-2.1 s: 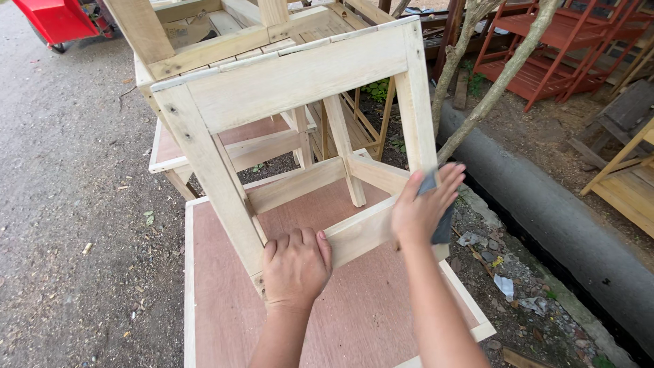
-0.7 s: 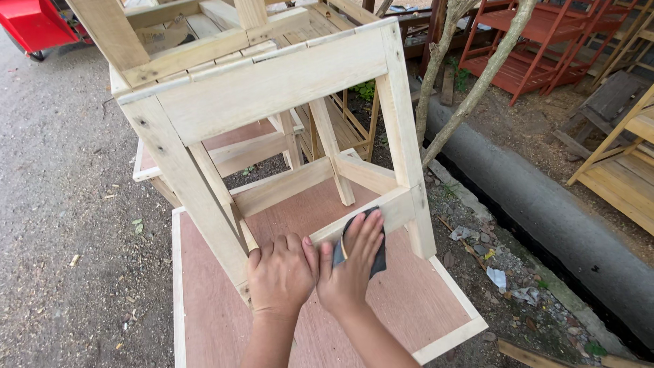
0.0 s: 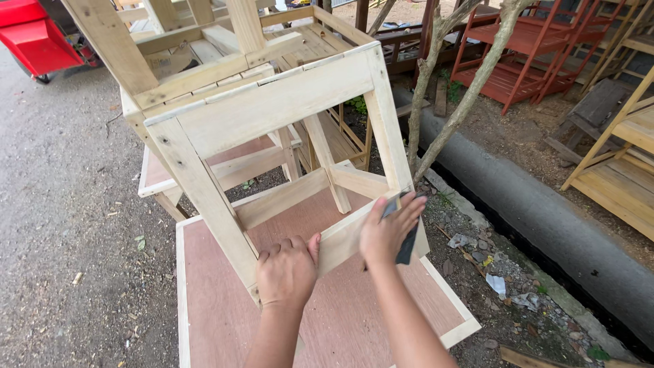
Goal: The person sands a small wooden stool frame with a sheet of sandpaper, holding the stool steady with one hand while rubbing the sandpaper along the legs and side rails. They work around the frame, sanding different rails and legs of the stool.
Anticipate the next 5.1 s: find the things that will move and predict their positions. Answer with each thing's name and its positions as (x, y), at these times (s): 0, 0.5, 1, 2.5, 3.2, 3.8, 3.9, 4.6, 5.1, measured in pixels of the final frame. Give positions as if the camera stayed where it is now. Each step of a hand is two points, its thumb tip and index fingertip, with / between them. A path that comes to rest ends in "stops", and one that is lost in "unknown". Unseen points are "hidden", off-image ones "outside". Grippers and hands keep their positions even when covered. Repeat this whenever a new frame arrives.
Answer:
small pale wooden stool: (294, 169) (288, 169) (286, 166) (296, 162) (296, 160) (296, 160) (294, 160) (295, 157) (302, 154)
dark gray sandpaper sheet: (402, 227) (352, 241) (353, 236) (374, 204) (373, 201) (364, 216) (360, 210) (324, 214) (362, 214)
left hand: (316, 236)/(295, 254) (298, 224)/(284, 245) (297, 222)/(285, 246) (302, 217)/(294, 238) (300, 213)/(293, 234) (296, 212)/(289, 234) (295, 213)/(287, 236) (294, 213)/(287, 240) (298, 211)/(292, 231)
right hand: (378, 201)/(413, 197) (332, 221)/(370, 200) (339, 228)/(374, 205) (359, 228)/(335, 203) (376, 223)/(341, 202) (360, 223)/(318, 203) (360, 227)/(318, 211) (350, 213)/(313, 214) (364, 232)/(328, 207)

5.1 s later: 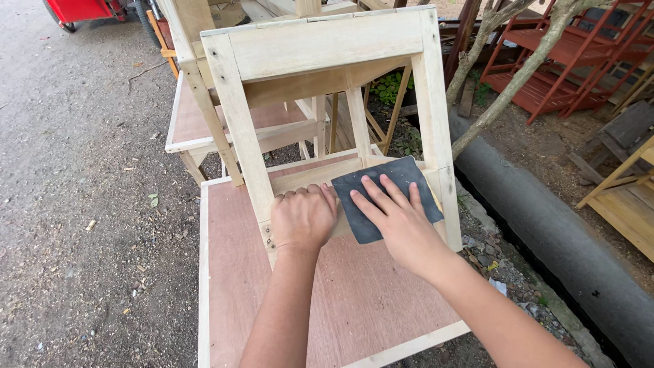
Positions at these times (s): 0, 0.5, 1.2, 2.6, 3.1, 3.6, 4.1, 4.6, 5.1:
small pale wooden stool: (335, 131) (331, 133) (324, 134) (314, 136) (319, 134) (321, 135) (327, 133) (325, 133) (333, 129)
dark gray sandpaper sheet: (386, 198) (397, 192) (387, 219) (375, 214) (408, 198) (384, 208) (388, 185) (348, 192) (354, 198)
left hand: (324, 187)/(314, 206) (320, 189)/(310, 212) (315, 185)/(306, 205) (308, 190)/(299, 216) (310, 190)/(301, 212) (312, 188)/(303, 211) (315, 186)/(306, 204) (316, 188)/(306, 211) (318, 185)/(311, 206)
right hand: (386, 217)/(354, 187) (398, 208)/(360, 179) (381, 242)/(355, 198) (359, 208)/(392, 181) (359, 198)/(390, 169) (369, 216)/(347, 171) (385, 210)/(351, 187) (378, 196)/(351, 192) (383, 195)/(338, 190)

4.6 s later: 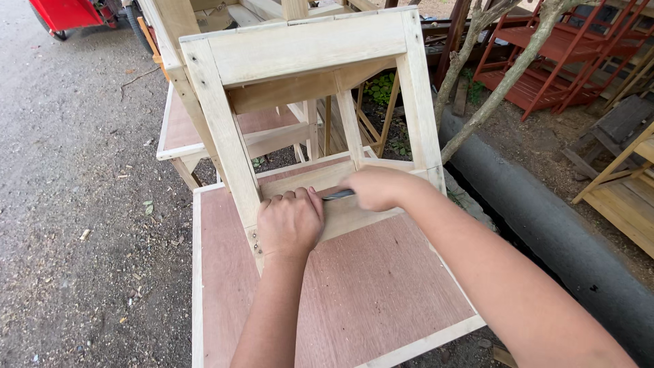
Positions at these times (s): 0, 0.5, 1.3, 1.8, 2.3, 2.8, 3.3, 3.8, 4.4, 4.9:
dark gray sandpaper sheet: (342, 194) (348, 201) (360, 201) (372, 197) (359, 194) (361, 187) (362, 186) (368, 182) (357, 190) (375, 195)
right hand: (373, 198)/(346, 194) (378, 197)/(332, 192) (382, 201)/(337, 188) (391, 199)/(341, 183) (395, 198)/(351, 190) (393, 186)/(353, 187) (398, 180)/(361, 183) (400, 184)/(348, 191) (396, 188)/(341, 188) (383, 206)/(325, 190)

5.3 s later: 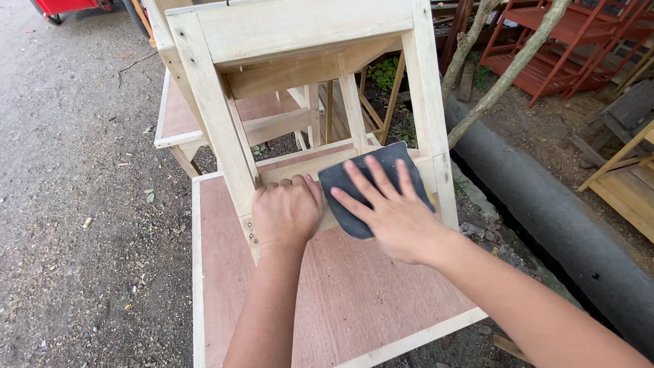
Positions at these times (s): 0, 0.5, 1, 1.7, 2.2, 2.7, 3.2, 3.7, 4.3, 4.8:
small pale wooden stool: (319, 112) (314, 115) (308, 116) (325, 117) (329, 119) (327, 118) (325, 119) (310, 122) stops
dark gray sandpaper sheet: (375, 188) (400, 163) (398, 200) (363, 194) (323, 208) (325, 171) (298, 211) (271, 203) (277, 205) (262, 210)
left hand: (306, 179)/(296, 199) (301, 178)/(293, 198) (298, 180)/(291, 200) (245, 180)/(216, 163) (251, 170)/(218, 153) (314, 191)/(281, 157) (284, 247)/(276, 233) (313, 204)/(280, 176) (310, 195)/(281, 170) (300, 195)/(271, 178)
right hand: (371, 230)/(330, 191) (354, 190)/(368, 149) (364, 201)/(388, 165) (321, 196)/(345, 157) (288, 231)/(288, 187) (338, 166)/(332, 163) (352, 168)/(359, 168) (331, 172)/(340, 177) stops

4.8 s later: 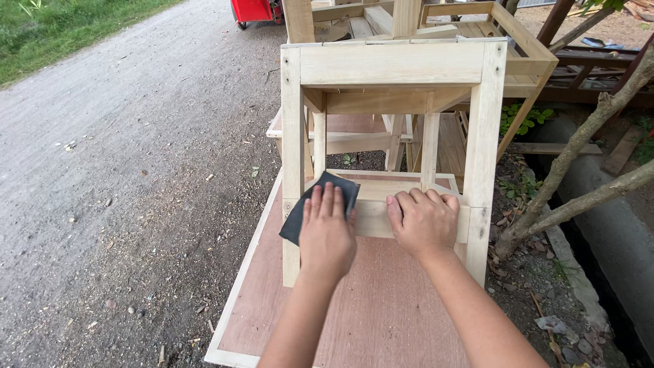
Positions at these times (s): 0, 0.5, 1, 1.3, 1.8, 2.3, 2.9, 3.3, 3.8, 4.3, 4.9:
dark gray sandpaper sheet: (319, 210) (331, 205) (337, 199) (335, 193) (344, 209) (343, 205) (333, 204) (332, 201) (333, 200) (333, 212) (333, 188)
left hand: (355, 209)/(337, 186) (352, 212)/(353, 182) (355, 218)/(362, 185) (361, 212)/(343, 197) (313, 274)/(358, 211) (360, 201)/(366, 172) (366, 219)/(362, 183) (364, 210)/(354, 186) (365, 212)/(352, 191) (364, 231)/(352, 195) (361, 214)/(356, 182)
right hand: (393, 198)/(402, 206) (396, 203)/(403, 209) (406, 205)/(408, 201) (405, 206)/(408, 208) (404, 206)/(408, 210) (404, 207)/(409, 209) (404, 207)/(408, 209) (405, 208)/(409, 209) (405, 209)/(410, 212) (396, 200)/(412, 216) (397, 199)/(410, 215)

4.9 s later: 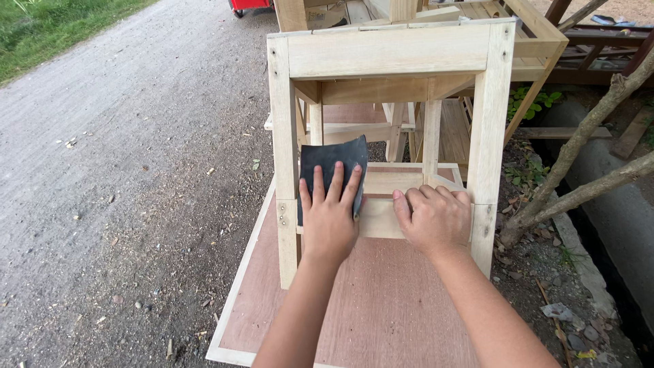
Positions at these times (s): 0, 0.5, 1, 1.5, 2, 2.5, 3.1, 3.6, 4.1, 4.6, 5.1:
dark gray sandpaper sheet: (332, 181) (353, 186) (353, 191) (358, 188) (349, 184) (329, 194) (321, 188) (315, 198) (325, 209) (299, 208) (350, 201)
left hand: (361, 207)/(355, 175) (356, 191)/(344, 199) (356, 190)/(338, 207) (356, 185)/(339, 201) (355, 185)/(338, 204) (358, 209)/(350, 182) (365, 215)/(346, 186) (361, 209)/(332, 184) (364, 212)/(332, 193) (352, 203)/(310, 194) (385, 205)/(350, 186)

